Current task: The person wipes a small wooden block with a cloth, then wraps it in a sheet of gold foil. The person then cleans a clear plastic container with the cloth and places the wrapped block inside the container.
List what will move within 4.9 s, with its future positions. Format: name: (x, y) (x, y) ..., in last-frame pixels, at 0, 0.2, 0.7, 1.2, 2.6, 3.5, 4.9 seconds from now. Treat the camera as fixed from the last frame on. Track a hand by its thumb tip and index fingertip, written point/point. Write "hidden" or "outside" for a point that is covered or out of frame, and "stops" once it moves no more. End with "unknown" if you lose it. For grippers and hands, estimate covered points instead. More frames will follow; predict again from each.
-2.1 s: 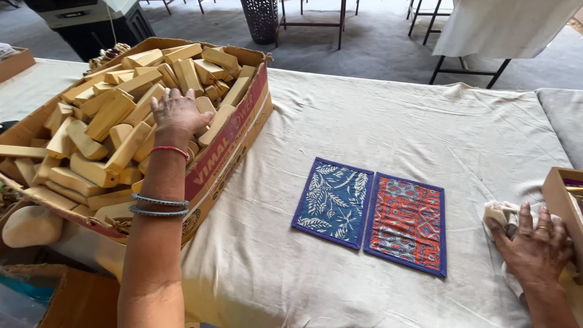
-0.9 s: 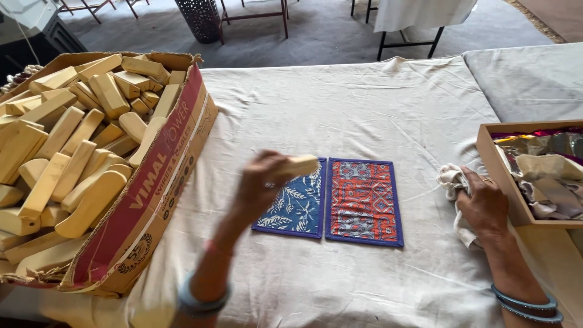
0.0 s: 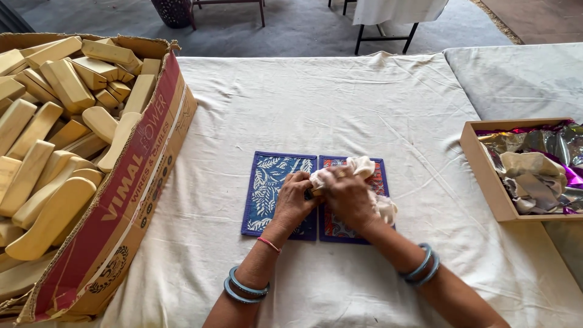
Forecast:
off-white wiping cloth: (359, 179) (355, 180) (351, 178) (354, 182) (348, 184) (327, 179) (336, 184)
left hand: (318, 198)/(316, 186) (317, 199)/(315, 185) (320, 195)/(316, 186) (320, 194)/(319, 175) (307, 168)/(324, 159) (290, 168)/(323, 159) (299, 169)/(321, 174)
right hand: (321, 188)/(323, 174) (328, 191)/(324, 174) (338, 188)/(334, 171) (336, 194)/(335, 174) (341, 181)/(348, 170) (315, 212)/(310, 196) (338, 184)/(335, 170)

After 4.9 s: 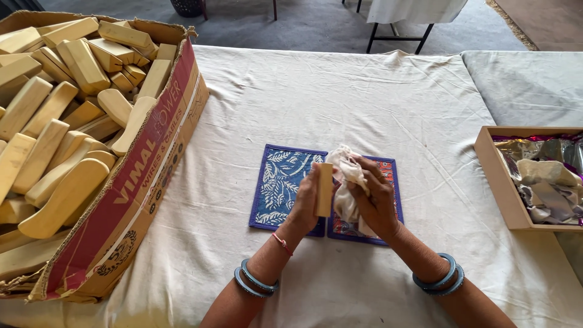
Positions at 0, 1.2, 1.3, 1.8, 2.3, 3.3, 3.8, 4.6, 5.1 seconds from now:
small wooden block: (323, 190) (329, 166) (323, 167) (326, 174) (330, 181) (329, 184) (311, 171) (313, 173) (338, 206)
off-white wiping cloth: (348, 182) (347, 198) (354, 189) (334, 183) (363, 174) (359, 186) (331, 199) (332, 194) (362, 191)
left hand: (310, 165)/(332, 171) (321, 167)/(328, 151) (317, 165)/(327, 154) (314, 170)/(336, 164) (315, 165)/(336, 159) (326, 170)/(337, 173) (312, 164)/(316, 162) (298, 160)/(320, 163) (341, 179)/(355, 185)
right hand: (350, 183)/(348, 169) (336, 199)/(340, 191) (353, 187)/(351, 179) (327, 216)/(305, 197) (371, 177)/(365, 152) (361, 173)/(361, 170) (330, 224)/(324, 201) (332, 221)/(322, 205) (354, 178)/(353, 175)

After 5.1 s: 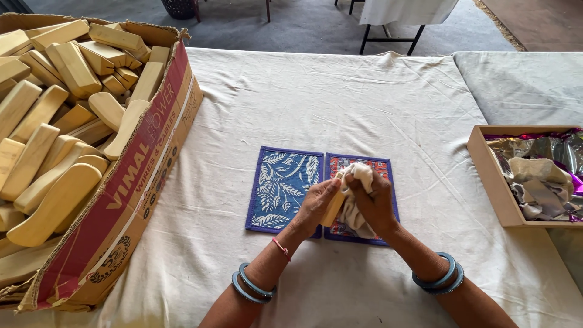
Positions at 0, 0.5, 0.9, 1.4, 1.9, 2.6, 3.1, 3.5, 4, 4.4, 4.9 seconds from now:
small wooden block: (333, 207) (315, 172) (321, 168) (350, 174) (343, 170) (334, 165) (343, 164) (316, 170) (330, 197) (310, 177) (314, 181)
off-white wiping cloth: (357, 191) (334, 193) (342, 191) (370, 194) (340, 181) (357, 178) (370, 184) (339, 194) (348, 186) (339, 194) (362, 192)
left hand: (336, 180)/(350, 185) (306, 162)/(316, 152) (310, 167)/(308, 149) (338, 186)/(338, 171) (333, 188)/(329, 168) (331, 179)/(325, 166) (328, 178)/(326, 162) (313, 168)/(322, 160) (327, 174)/(339, 164) (298, 162)/(306, 147) (302, 166)/(316, 159)
right hand: (349, 178)/(348, 175) (318, 215)/(332, 182) (333, 196)/(342, 181) (375, 161)/(370, 165) (333, 211)/(329, 194) (354, 184)/(355, 159) (380, 162)/(378, 153) (338, 204)/(342, 188) (341, 194)/(348, 164) (339, 203)/(333, 191) (353, 222)/(354, 169)

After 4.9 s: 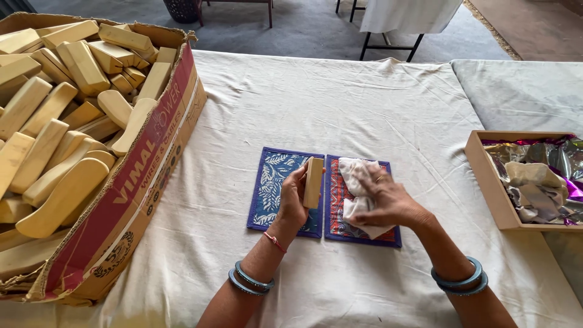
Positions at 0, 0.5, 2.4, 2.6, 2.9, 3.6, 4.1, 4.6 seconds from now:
small wooden block: (313, 182) (322, 186) hidden hidden hidden hidden (338, 170) (338, 203)
off-white wiping cloth: (361, 193) (352, 189) (353, 198) (351, 196) (358, 193) (361, 191) (342, 204) (350, 178)
right hand: (352, 223)/(353, 171) (354, 186)/(364, 172) (340, 216)/(356, 170) (336, 215)/(350, 169) (334, 218)/(345, 172) (342, 209)/(360, 165) (341, 218)/(338, 200) (355, 190)/(356, 164)

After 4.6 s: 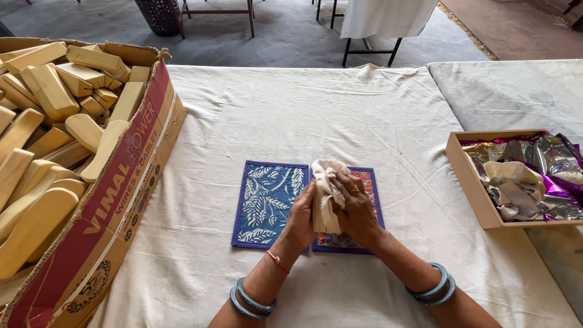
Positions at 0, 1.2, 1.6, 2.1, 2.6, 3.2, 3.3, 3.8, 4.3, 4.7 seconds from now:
small wooden block: (319, 214) (321, 194) (315, 215) (325, 202) (326, 196) (327, 189) (337, 196) (320, 196) (318, 183) (317, 188)
off-white wiping cloth: (328, 190) (343, 202) (316, 189) (349, 183) (326, 187) (359, 191) (357, 193) (351, 195) (333, 207) (343, 205)
left hand: (310, 183)/(326, 174) (313, 187)/(321, 176) (310, 186)/(320, 182) (323, 193)/(322, 178) (299, 180)/(321, 175) (325, 195)/(326, 177) (337, 203)/(337, 187) (319, 189)/(318, 174) (304, 182)/(314, 171) (308, 183)/(305, 172)
right hand: (334, 201)/(333, 175) (342, 201)/(343, 192) (325, 225)/(315, 202) (343, 197)/(343, 178) (328, 219)/(322, 197) (362, 181)/(360, 177) (353, 186)/(351, 178) (344, 197)/(350, 186) (323, 218)/(324, 198) (339, 197)/(342, 188)

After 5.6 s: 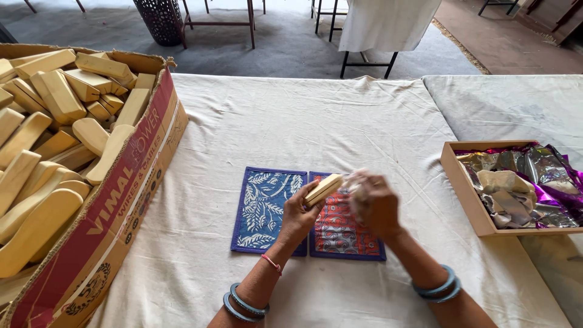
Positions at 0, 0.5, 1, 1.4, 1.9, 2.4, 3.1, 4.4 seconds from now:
small wooden block: (323, 190) (330, 205) (323, 204) (328, 204) (333, 207) (330, 202) (329, 204) hidden
off-white wiping cloth: (359, 193) (402, 189) (413, 190) stops
gold foil sheet: hidden hidden hidden hidden hidden hidden outside (347, 179)
left hand: (325, 201)/(317, 180) (320, 212)/(318, 197) (313, 213)/(314, 195) (314, 211)/(314, 193) (317, 213)/(316, 193) (312, 209)/(312, 190) (313, 210)/(313, 191) (312, 183)/(312, 176)
right hand: (355, 196)/(358, 182) (390, 180)/(406, 163) (333, 215)/(329, 196) (342, 217)/(340, 192) unknown

